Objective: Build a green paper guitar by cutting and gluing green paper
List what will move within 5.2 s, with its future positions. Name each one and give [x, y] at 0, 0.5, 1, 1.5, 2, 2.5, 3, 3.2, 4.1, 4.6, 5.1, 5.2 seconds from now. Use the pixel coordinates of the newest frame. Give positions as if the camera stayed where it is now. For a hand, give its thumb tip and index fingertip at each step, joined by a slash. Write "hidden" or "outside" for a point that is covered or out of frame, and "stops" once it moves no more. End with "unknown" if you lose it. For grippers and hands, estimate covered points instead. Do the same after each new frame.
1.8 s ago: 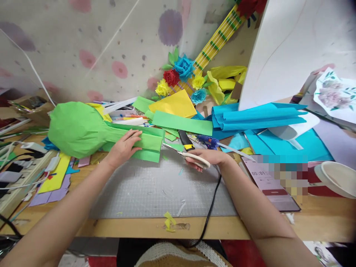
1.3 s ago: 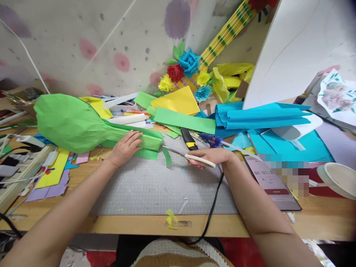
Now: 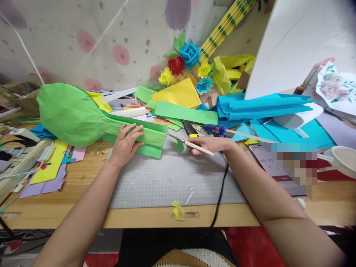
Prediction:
green paper guitar: [95, 122] [101, 125] [104, 126] [104, 125] [104, 125] [103, 126] [103, 126] [102, 125] [104, 126] [106, 126] stops
left hand: [143, 143]/[144, 135] [148, 147]/[150, 139] [149, 148]/[153, 140] [150, 149]/[154, 140] [150, 148]/[154, 140] [151, 148]/[153, 140] [151, 149]/[153, 141] [151, 149]/[154, 140] [155, 150]/[158, 142] [154, 150]/[157, 141] [154, 150]/[155, 144] [154, 150]/[155, 145]

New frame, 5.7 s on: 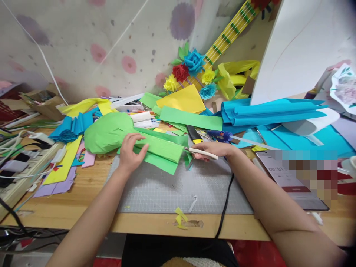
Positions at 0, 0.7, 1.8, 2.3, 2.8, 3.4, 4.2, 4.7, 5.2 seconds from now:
green paper guitar: [122, 136] [120, 131] [121, 134] [119, 133] [120, 134] [123, 134] [121, 134] [104, 140] [104, 163]
white-handled scissors: [196, 151] [199, 152] [199, 153] [199, 153] [199, 153] [198, 153] [198, 153] [207, 158] [185, 146]
left hand: [148, 144]/[145, 139] [141, 146]/[145, 134] [145, 149]/[149, 138] [144, 149]/[149, 139] [145, 149]/[150, 139] [148, 151]/[154, 140] [147, 150]/[153, 141] [137, 150]/[133, 147] [136, 170]/[140, 169]
right hand: [193, 157]/[200, 158] [196, 159]/[202, 159] [196, 160]/[203, 160] [194, 160]/[201, 159] [194, 162]/[201, 159] [193, 161]/[202, 159] [194, 163]/[200, 157] [214, 168]/[208, 164] [184, 146]/[188, 145]

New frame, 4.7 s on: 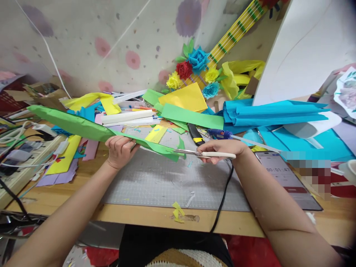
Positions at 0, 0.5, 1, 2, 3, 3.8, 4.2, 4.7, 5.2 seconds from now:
green paper guitar: [106, 134] [106, 156] [102, 159] [98, 159] [100, 158] [101, 158] [99, 156] [92, 152] [93, 154]
white-handled scissors: [206, 154] [185, 143] [185, 140] [186, 143] [186, 143] [184, 139] [185, 140] [183, 140] [183, 142]
left hand: [138, 145]/[134, 142] [136, 165]/[140, 163] [135, 165]/[143, 162] [119, 166]/[124, 160] [147, 161]/[145, 158] [163, 155]/[161, 140] [160, 155]/[161, 141] [145, 156]/[157, 139] [149, 160]/[148, 141]
right hand: [213, 164]/[207, 161] [184, 143]/[188, 142] [188, 142]/[190, 135] [156, 156]/[157, 156] [163, 155]/[165, 155] [185, 148]/[187, 139] [185, 145]/[187, 138] [184, 144]/[186, 139] [188, 145]/[190, 138]

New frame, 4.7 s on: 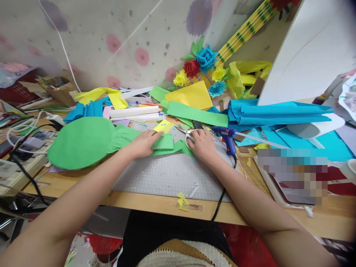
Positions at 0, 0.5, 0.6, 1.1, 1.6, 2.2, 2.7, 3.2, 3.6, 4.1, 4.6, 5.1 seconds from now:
white-handled scissors: [188, 135] [188, 137] [189, 138] [184, 136] [182, 137] stops
black and yellow utility knife: [198, 126] [198, 126] [198, 126] [198, 126] [198, 126] [198, 126] [199, 132] [200, 136] [201, 136] [204, 136] [170, 138] [173, 129]
small green paper offcut: [179, 148] [179, 148] [179, 148] [169, 156] [151, 127] stops
left hand: [151, 149]/[162, 134] [155, 153]/[154, 135] [156, 156]/[155, 140] [152, 142]/[154, 143] [139, 136]/[136, 122] [141, 134]/[134, 117] [153, 150]/[156, 143] [152, 147]/[152, 143] [150, 149]/[149, 142] [149, 148]/[146, 144] [142, 148]/[144, 146] [145, 142]/[145, 141]
right hand: [189, 139]/[190, 135] [193, 141]/[194, 134] [193, 140]/[195, 134] [186, 137]/[188, 132] [185, 138]/[187, 134] [182, 141]/[187, 136] [204, 140]/[204, 137] [201, 142]/[206, 134] [204, 142]/[207, 139] [205, 140]/[211, 144] [179, 141]/[180, 139] [177, 128]/[179, 132]

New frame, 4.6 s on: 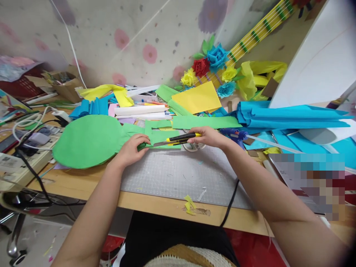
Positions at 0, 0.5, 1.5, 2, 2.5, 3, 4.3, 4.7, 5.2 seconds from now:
black and yellow utility knife: [179, 139] [182, 130] [186, 125] [183, 132] [175, 144] [174, 145] [182, 141] [180, 141] [179, 144]
left hand: [148, 148]/[150, 145] [152, 141]/[152, 140] [188, 122]/[184, 118] [159, 140]/[158, 132] [154, 148]/[153, 142] [150, 146]/[153, 143] [154, 148]/[154, 144] [156, 147]/[155, 147] [155, 146]/[154, 147]
right hand: [188, 142]/[188, 139] [186, 128]/[187, 132] [190, 126]/[184, 127] [184, 139]/[186, 140] [180, 148]/[182, 146] [179, 149]/[181, 147] [187, 146]/[189, 144] [185, 145]/[188, 146] [184, 147]/[183, 142]

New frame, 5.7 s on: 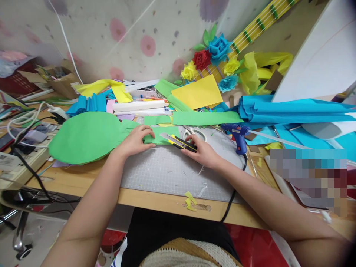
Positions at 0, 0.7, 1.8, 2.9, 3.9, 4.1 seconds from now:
green paper guitar: [107, 136] [118, 138] stops
black and yellow utility knife: [180, 143] [191, 113] [186, 138] stops
left hand: [154, 144]/[155, 139] [165, 135]/[165, 130] [170, 134]/[164, 129] stops
right hand: [183, 149]/[185, 141] [190, 118]/[195, 113] [188, 143]/[184, 132] [190, 143]/[186, 133] stops

